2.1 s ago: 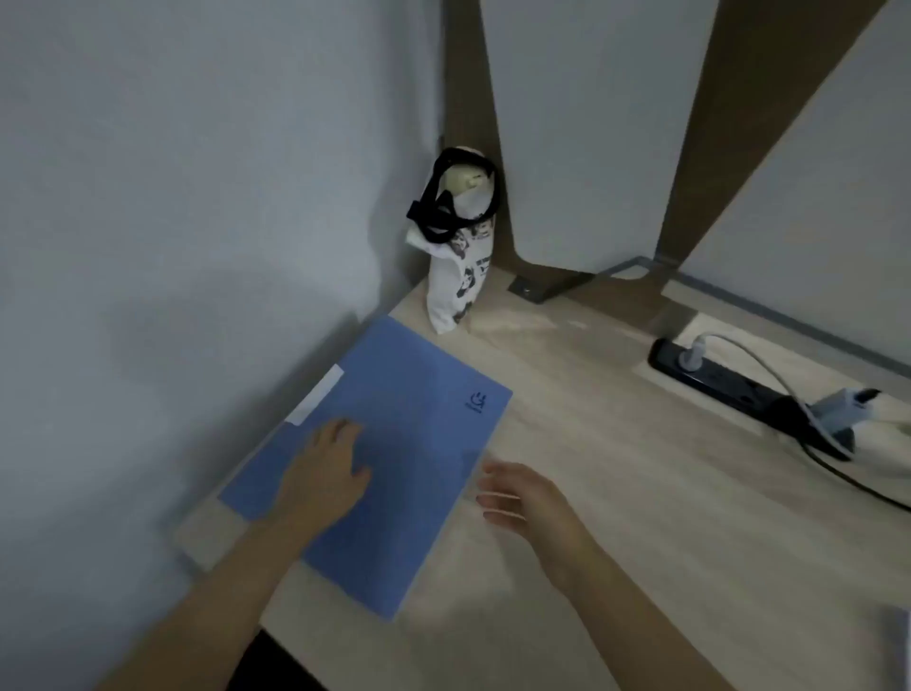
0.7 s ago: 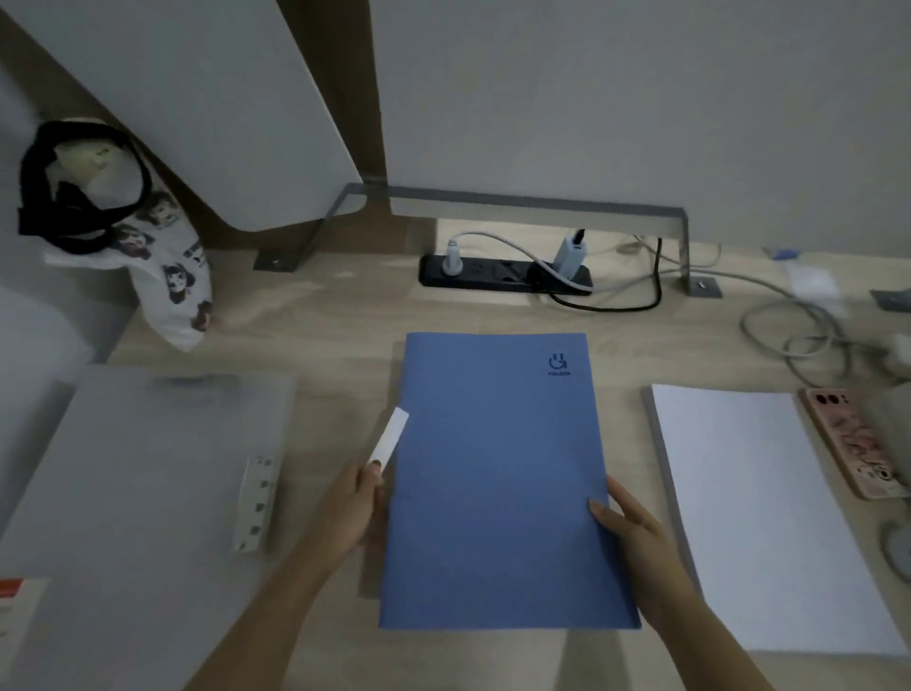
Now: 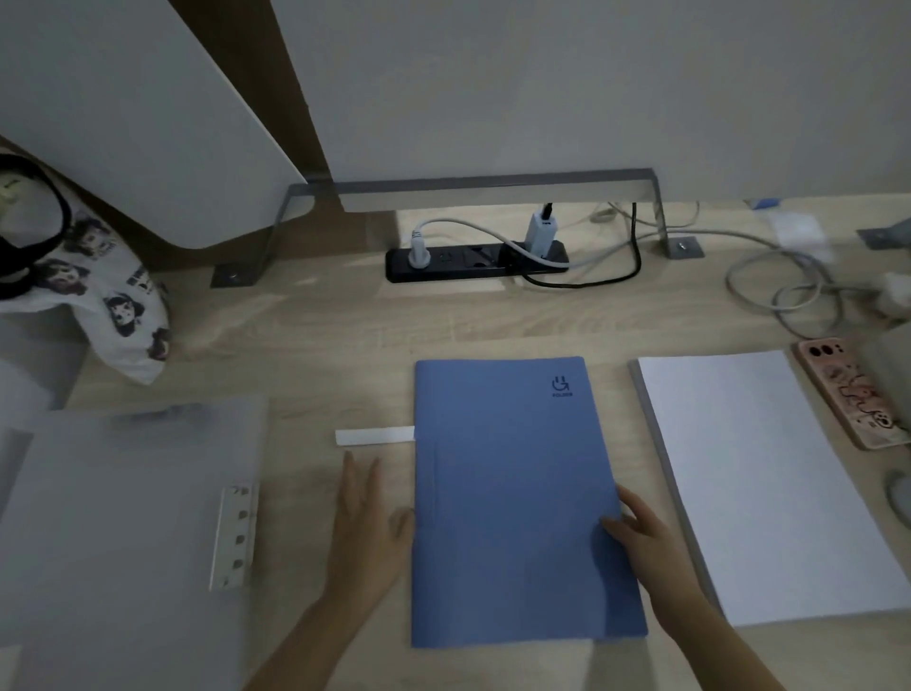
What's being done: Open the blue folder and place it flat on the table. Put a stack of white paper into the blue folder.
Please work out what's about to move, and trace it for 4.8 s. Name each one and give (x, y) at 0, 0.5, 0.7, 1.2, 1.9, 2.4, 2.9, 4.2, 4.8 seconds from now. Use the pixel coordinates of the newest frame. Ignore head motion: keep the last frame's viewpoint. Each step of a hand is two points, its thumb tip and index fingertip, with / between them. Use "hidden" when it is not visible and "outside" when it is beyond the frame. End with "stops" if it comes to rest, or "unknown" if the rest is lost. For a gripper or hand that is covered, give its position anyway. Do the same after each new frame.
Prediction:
blue folder: (515, 492) (537, 494) (537, 490) (447, 504) (450, 493) (449, 493) (424, 496) stops
left hand: (405, 503)/(370, 455) (465, 501)/(449, 464) (461, 464)/(485, 459) (317, 512)/(337, 456) (468, 485)/(453, 436) (442, 493)/(439, 456) (667, 499)/(667, 471) (727, 491)/(735, 459) (722, 495)/(751, 467)
right hand: (605, 515)/(593, 484) (634, 476)/(602, 480) (589, 460)/(531, 486) (426, 549)/(441, 479) (425, 559)/(450, 529) (543, 524)/(514, 510) (728, 490)/(710, 463) (730, 465)/(712, 452) (730, 467)/(717, 450)

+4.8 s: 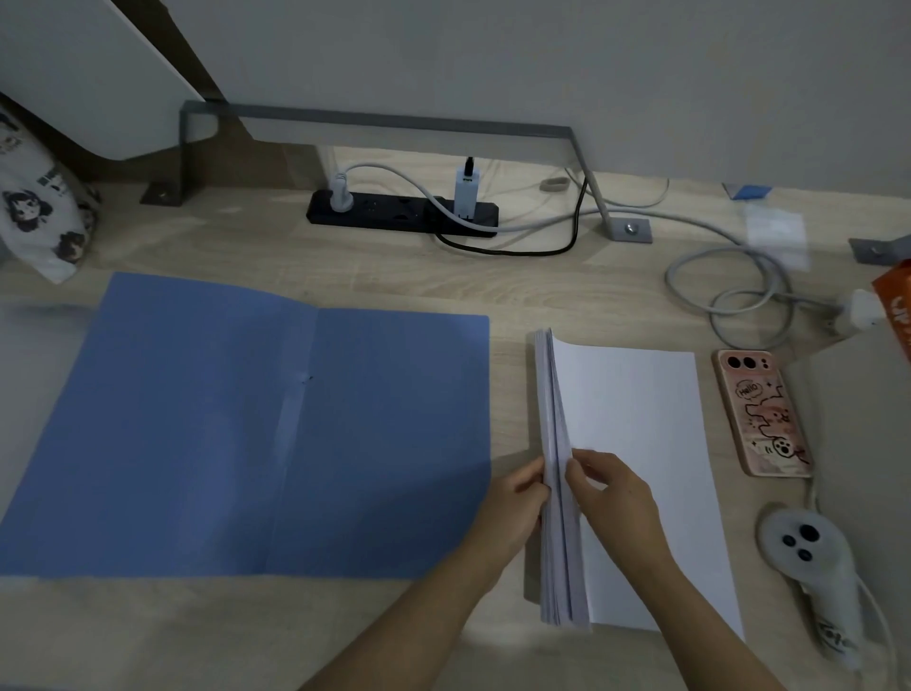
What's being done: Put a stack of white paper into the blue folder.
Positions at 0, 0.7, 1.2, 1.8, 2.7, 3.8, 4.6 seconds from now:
thin stack of white paper: (638, 482) (640, 483) (640, 480) (631, 478) (473, 421) (387, 442) (393, 442)
left hand: (544, 485)/(575, 461) (559, 488)/(525, 428) (558, 490)/(522, 434) (560, 469)/(553, 453) (381, 407)/(388, 376) (288, 490)/(297, 455) (195, 613)/(197, 605)
right hand: (569, 459)/(572, 442) (580, 461)/(572, 456) (577, 461)/(569, 454) (572, 461)/(561, 453) (539, 439)/(533, 416) (439, 456)/(444, 435) (437, 461)/(445, 440)

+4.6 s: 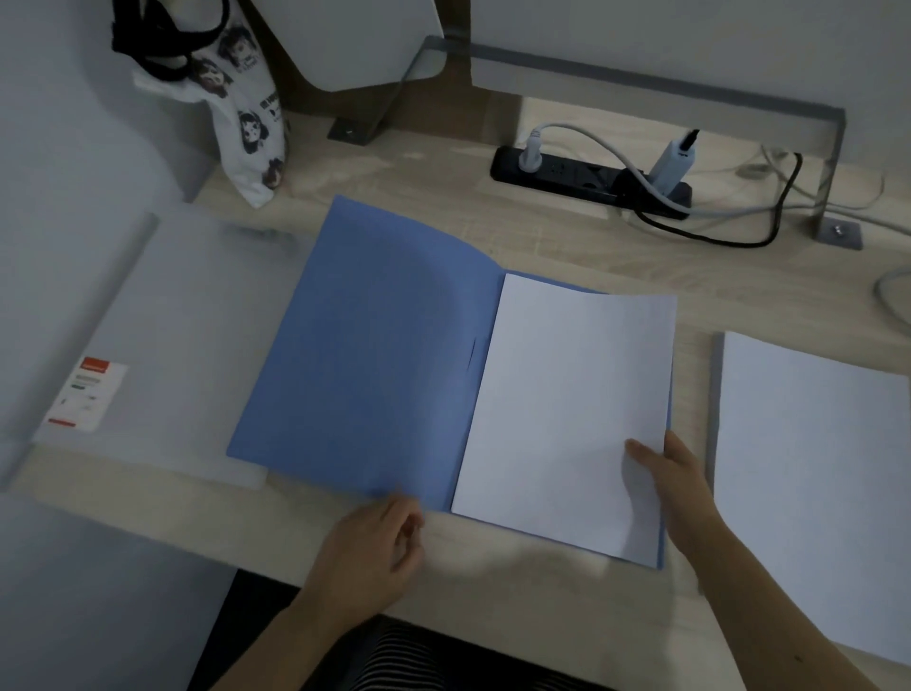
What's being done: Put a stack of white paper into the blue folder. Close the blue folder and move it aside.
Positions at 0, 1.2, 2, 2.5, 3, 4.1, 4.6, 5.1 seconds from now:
blue folder: (455, 388) (580, 405) (573, 412) (569, 408) (571, 405) (546, 423) (567, 416) (558, 423)
left hand: (412, 539)/(415, 532) (463, 502)/(483, 431) (504, 491)/(484, 435) (484, 375)/(463, 356) (489, 359)/(501, 371) (476, 362)/(473, 381) (489, 334)/(448, 328) (476, 334)/(466, 343)
right hand: (627, 440)/(628, 421) (632, 444)/(621, 439) (635, 428)/(674, 393) (562, 449)/(597, 383) (561, 445)/(594, 382) (610, 422)/(606, 411) (634, 425)/(632, 402) (627, 429)/(630, 406)

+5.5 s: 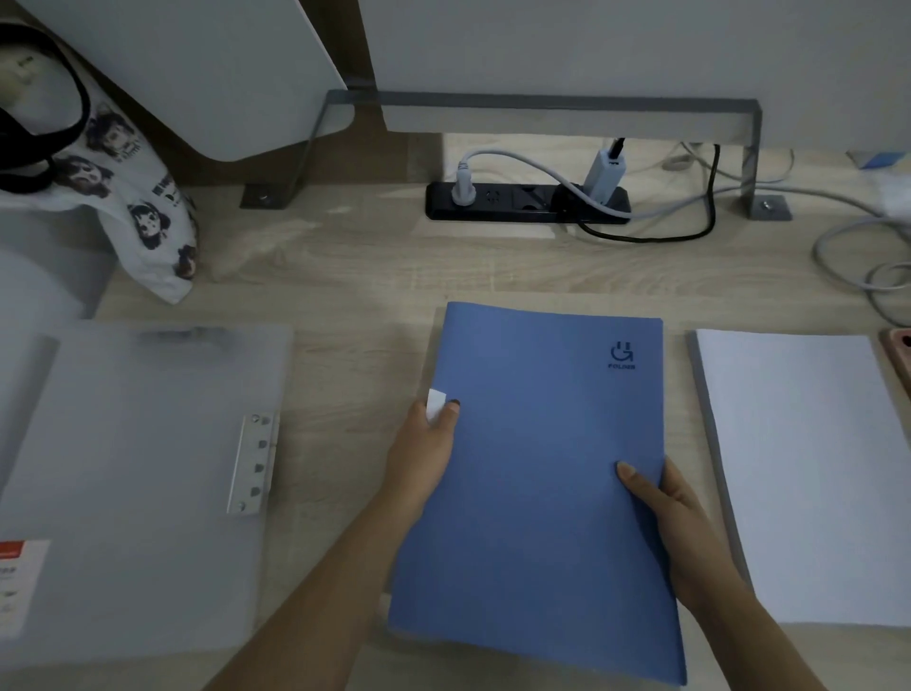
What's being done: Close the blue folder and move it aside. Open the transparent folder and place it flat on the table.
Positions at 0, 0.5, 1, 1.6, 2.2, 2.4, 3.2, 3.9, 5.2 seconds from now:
blue folder: (548, 482) (433, 467) (395, 473) stops
transparent folder with metal clips: (142, 482) (142, 482) (142, 482) (223, 454) (604, 462) (605, 461) (582, 467) (452, 481) (473, 464)
left hand: (455, 398)/(454, 412) (358, 446)/(325, 410) (136, 462)/(51, 453) (105, 443)/(111, 481) (504, 446)/(472, 413) (525, 481)/(466, 413) (536, 424)/(507, 393) (204, 453)/(237, 435) (243, 494)/(265, 490)
right hand: (616, 465)/(612, 438) (509, 456)/(523, 434) (309, 467)/(300, 440) (309, 444)/(326, 381) (696, 488)/(708, 430) (687, 486)/(694, 442) (710, 439)/(654, 394) (491, 481)/(503, 420) (507, 487)/(537, 433)

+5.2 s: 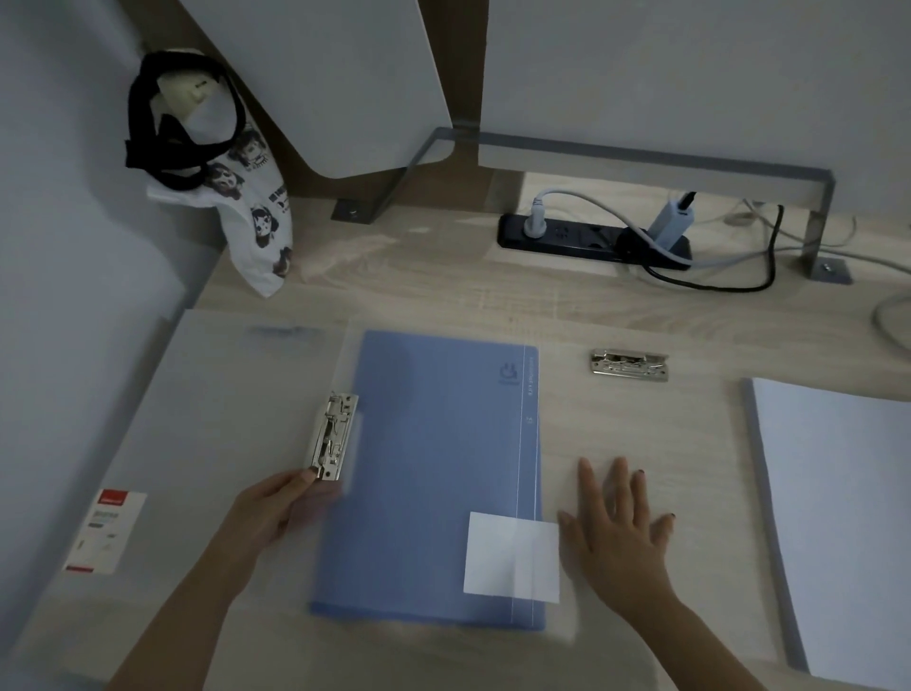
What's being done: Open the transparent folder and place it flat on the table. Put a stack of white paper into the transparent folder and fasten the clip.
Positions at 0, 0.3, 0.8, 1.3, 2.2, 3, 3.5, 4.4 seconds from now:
left hand: (317, 475)/(336, 474) (316, 478)/(333, 480) (309, 441)/(332, 446) (344, 357)/(345, 390) (570, 419)/(560, 379) (566, 418)/(559, 379) (652, 438)/(642, 406) (815, 500)/(826, 495)
right hand: (561, 504)/(591, 456) (575, 510)/(600, 457) (573, 509)/(593, 456) (579, 509)/(591, 456) (596, 366)/(603, 332) (716, 358)/(711, 344) (863, 494)/(840, 474) (835, 501)/(822, 481)

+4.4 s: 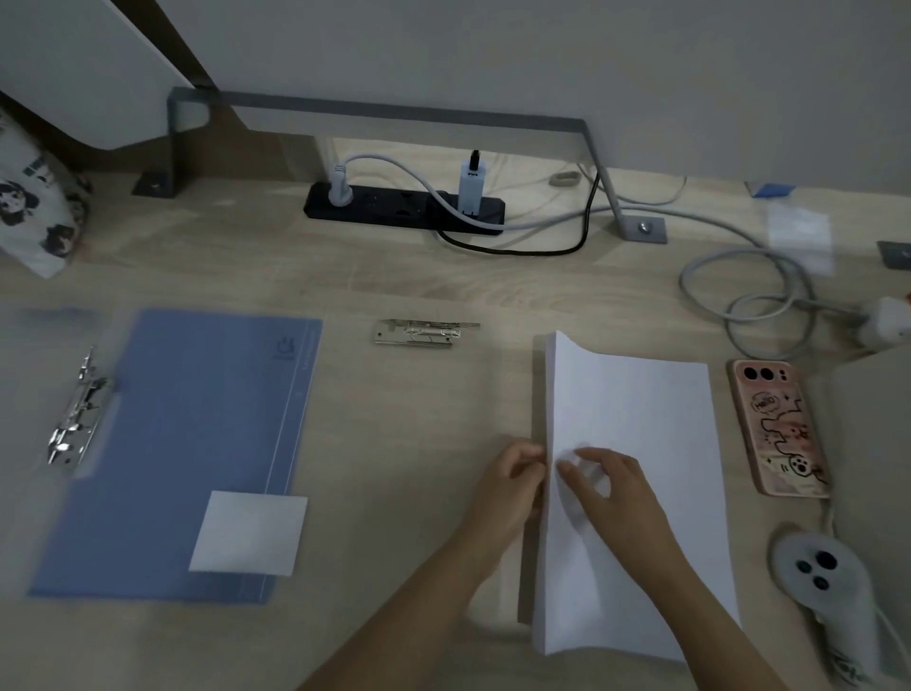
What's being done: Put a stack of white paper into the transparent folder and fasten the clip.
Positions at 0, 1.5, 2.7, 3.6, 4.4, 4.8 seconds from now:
thin stack of white paper: (638, 496) (634, 498) (396, 489) (399, 459) stops
left hand: (542, 464)/(559, 459) (575, 455)/(548, 447) (308, 470)/(311, 449) (314, 435)/(312, 444) (306, 430)/(302, 441) (307, 431)/(302, 439)
right hand: (560, 464)/(573, 445) (582, 469)/(567, 459) (479, 462)/(469, 462) (481, 446)/(474, 442) (479, 440)/(481, 443) (479, 439)/(484, 448)

